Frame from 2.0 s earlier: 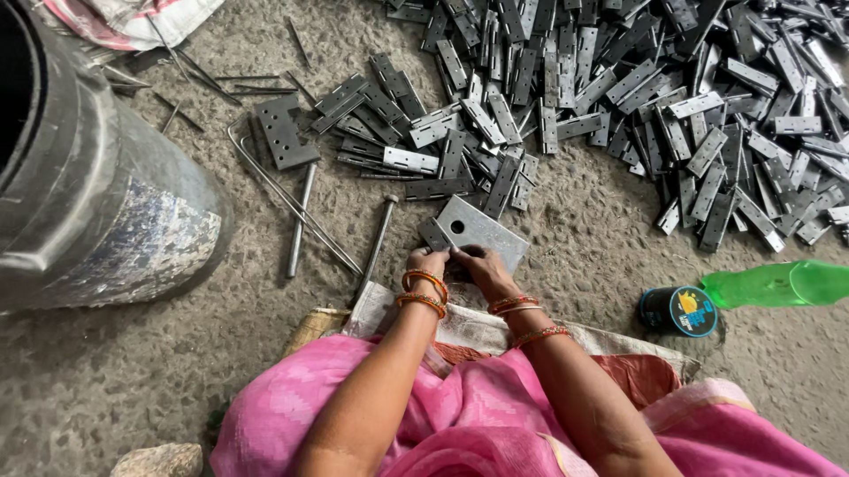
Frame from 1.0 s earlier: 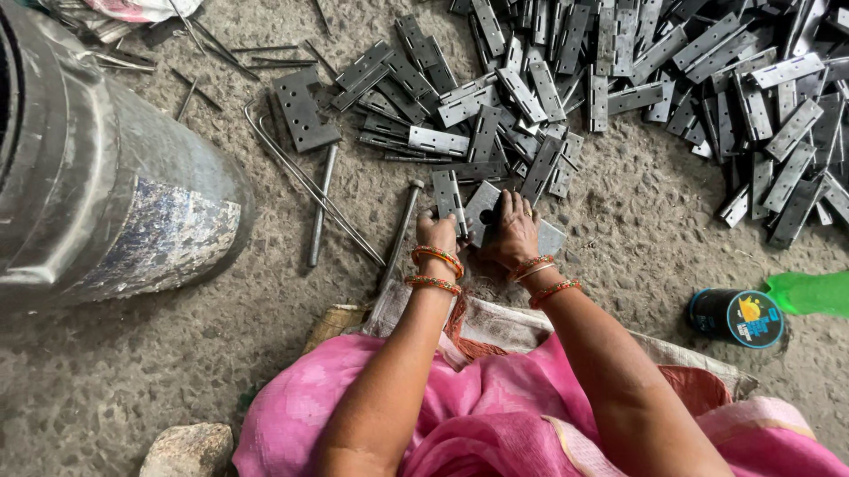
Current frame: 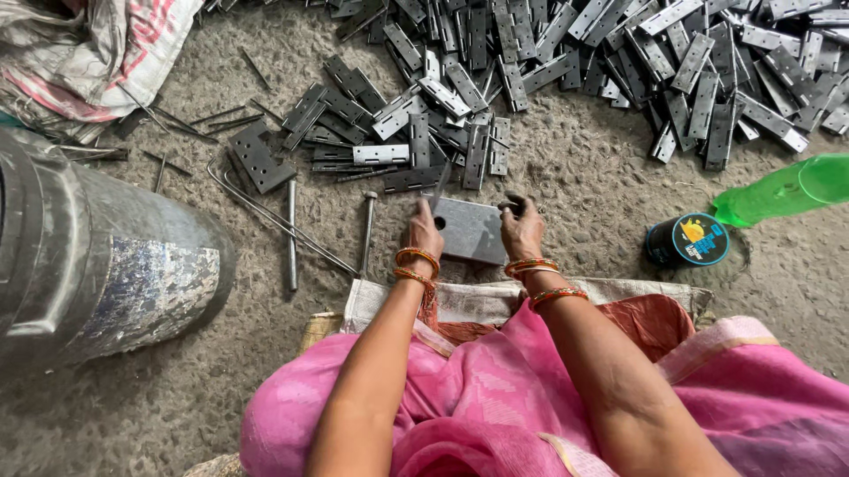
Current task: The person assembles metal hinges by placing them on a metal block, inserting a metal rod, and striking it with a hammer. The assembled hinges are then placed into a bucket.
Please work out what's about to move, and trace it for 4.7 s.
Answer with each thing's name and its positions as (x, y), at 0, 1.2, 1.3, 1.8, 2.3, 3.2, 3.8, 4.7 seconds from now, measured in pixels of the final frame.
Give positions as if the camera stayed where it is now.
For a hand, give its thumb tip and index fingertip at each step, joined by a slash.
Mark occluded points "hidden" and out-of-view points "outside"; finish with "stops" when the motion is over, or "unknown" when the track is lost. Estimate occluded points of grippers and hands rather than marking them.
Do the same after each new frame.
steel butt hinge: (439, 188) (493, 200) (492, 200) (478, 195) (471, 200) (471, 207) (433, 201) (445, 209)
left hand: (425, 222)/(424, 204) (481, 232)/(468, 226) (482, 220)/(468, 225) (465, 213)/(457, 219) (448, 205)/(446, 206) (461, 217)/(467, 219) (421, 209)/(425, 215) (436, 213)/(439, 221)
right hand: (504, 200)/(508, 188) (477, 200)/(478, 200) (482, 198)/(488, 188) (470, 202)/(470, 189) (475, 203)/(472, 196) (472, 205)/(471, 203) (492, 203)/(488, 201) (484, 206)/(476, 209)

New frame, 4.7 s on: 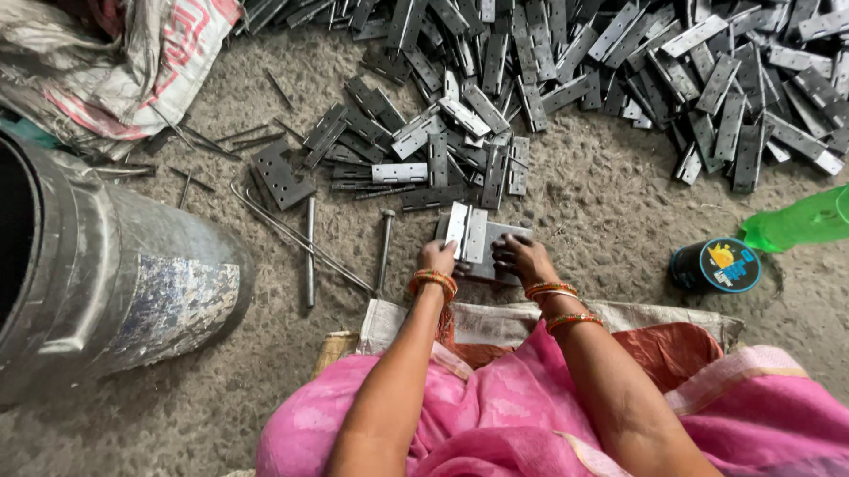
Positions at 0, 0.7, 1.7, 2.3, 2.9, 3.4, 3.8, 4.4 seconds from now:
steel butt hinge: (466, 233) (513, 251) (510, 252) (510, 252) (511, 248) (515, 249) (520, 245) (570, 237)
steel butt hinge: (435, 196) (435, 196) (457, 172) (463, 230) (457, 226) (481, 174) (469, 221) (468, 215)
left hand: (456, 237)/(459, 245) (431, 212)/(421, 202) (444, 189)/(447, 164) (441, 251)/(444, 240) (438, 249)/(442, 231) (458, 213)/(457, 198) (448, 248)/(448, 236) (449, 250)/(447, 233)
right hand: (505, 230)/(496, 233) (521, 235)/(517, 233) (541, 234)/(547, 231) (537, 226)/(542, 218) (530, 226)/(534, 215) (516, 242)/(545, 231) (508, 249)/(540, 235) (573, 231)/(624, 224)

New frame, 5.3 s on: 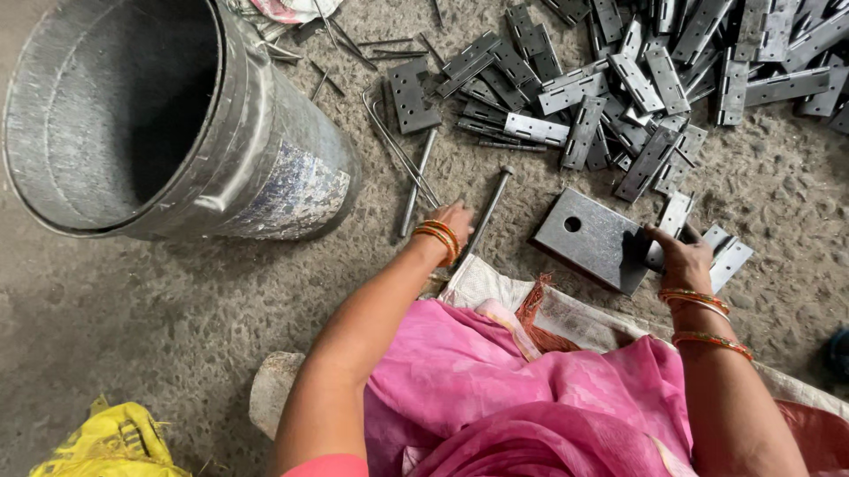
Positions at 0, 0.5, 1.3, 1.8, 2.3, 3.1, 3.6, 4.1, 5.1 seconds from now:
steel butt hinge: (670, 225) (653, 200) (604, 203) (598, 202) (591, 210) (603, 232) (601, 234) (600, 228) (632, 247)
thick metal rod: (417, 183) (417, 183) (424, 169) (572, 85) (566, 191) (593, 223) (611, 205) (595, 210) (625, 247)
long bent wire tongs: (402, 156) (374, 168) (375, 187) stops
left hand: (468, 229)/(465, 216) (414, 212)/(406, 216) (414, 207)/(402, 203) (531, 153)/(525, 160) (539, 215)/(528, 221) (559, 241)/(545, 240) (576, 232)/(565, 229) (564, 229)/(543, 237) (572, 254)/(567, 244)
right hand: (650, 227)/(663, 218) (638, 227)/(666, 195) (607, 227)/(616, 190) (606, 213)/(613, 193) (603, 224)/(608, 210) (615, 244)/(619, 239) (615, 247)/(618, 242) (610, 248)/(632, 244) (634, 263)/(655, 271)

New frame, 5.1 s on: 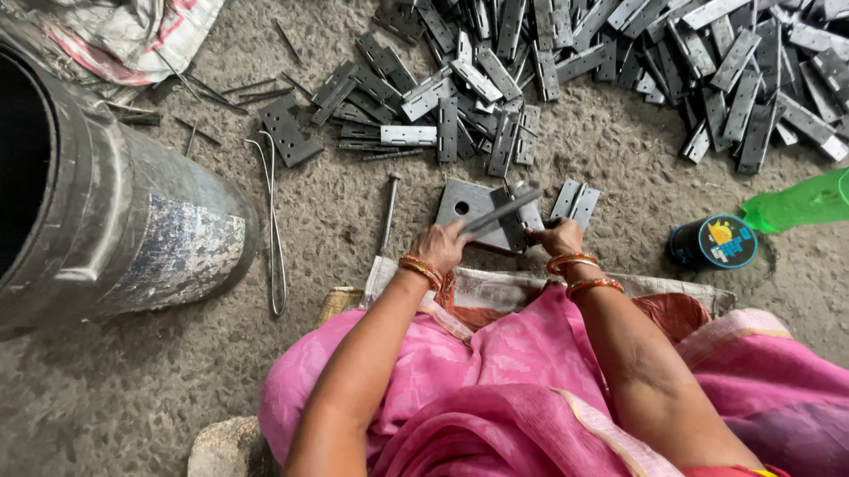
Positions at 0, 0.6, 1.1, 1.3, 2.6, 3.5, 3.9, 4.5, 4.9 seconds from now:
steel butt hinge: (519, 217) (518, 207) (506, 197) (497, 196) (485, 200) (488, 206) (487, 207) (490, 207) (496, 209)
thick metal rod: (499, 212) (456, 200) (437, 179) (442, 180) (445, 123) (488, 193) (454, 133) (465, 127) (477, 181)
left hand: (470, 235)/(464, 228) (439, 219)/(430, 220) (423, 203)/(414, 202) (430, 205)/(418, 206) (442, 203)/(433, 174) (469, 223)/(462, 213) (445, 208)/(437, 183) (450, 210)/(442, 184) (459, 212)/(451, 206)
right hand: (524, 230)/(543, 232) (524, 219)/(545, 213) (513, 181)/(506, 173) (493, 188)/(496, 169) (480, 200)/(479, 184) (483, 207)/(479, 191) (483, 207)/(483, 192) stops

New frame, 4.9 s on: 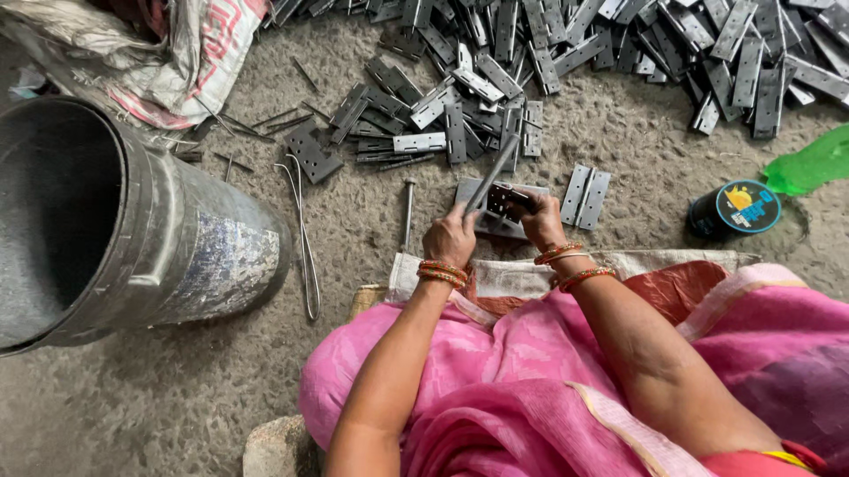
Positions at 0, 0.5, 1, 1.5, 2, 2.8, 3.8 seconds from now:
steel butt hinge: (585, 197) (585, 197) (585, 197) (579, 190) (577, 181) (509, 180) (513, 182)
steel butt hinge: (511, 203) (484, 206) (445, 145) hidden hidden hidden hidden
thick metal rod: (490, 178) (445, 203) (433, 214) (433, 214) (433, 214) (445, 204) (463, 167)
left hand: (475, 209)/(467, 204) (434, 212)/(428, 211) (417, 151)/(420, 154) (322, 148)/(330, 141) (402, 173)/(411, 177) (436, 231)/(428, 224) (458, 198)/(454, 195)
right hand: (505, 201)/(502, 186) (496, 186)/(496, 186) (550, 156)/(557, 164) (577, 179)/(614, 177) (579, 171)/(599, 172) (510, 184)/(509, 178) (512, 185)/(513, 179)

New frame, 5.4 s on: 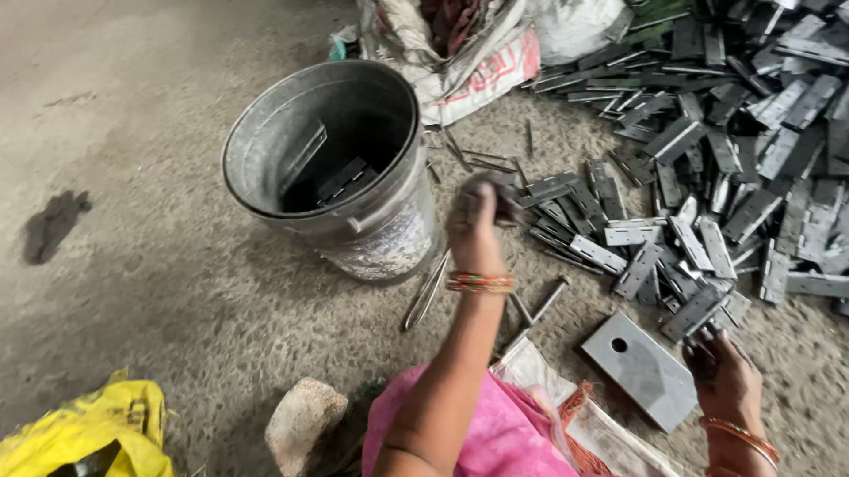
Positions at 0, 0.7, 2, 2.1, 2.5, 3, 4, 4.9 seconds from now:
steel butt hinge: (692, 313) (639, 268) (631, 337) (621, 336) (639, 292) (651, 375) (637, 405) (631, 392)
steel butt hinge: (638, 270) (638, 270) (638, 270) (638, 270) (638, 270) (638, 270) (642, 268) (656, 253)
left hand: (483, 182)/(495, 177) (613, 269)/(618, 272) (627, 354)/(624, 344) (627, 354)/(623, 343) (641, 315)/(638, 295) (628, 384)/(626, 371) (631, 305)/(622, 270) (633, 281)/(626, 265)
right hand: (726, 333)/(711, 332) (674, 280)/(686, 282) (665, 336)/(653, 336) (691, 346)/(678, 346) (692, 370)/(687, 368) (666, 363)/(645, 369) (651, 389)/(654, 391) (667, 390)/(681, 387)

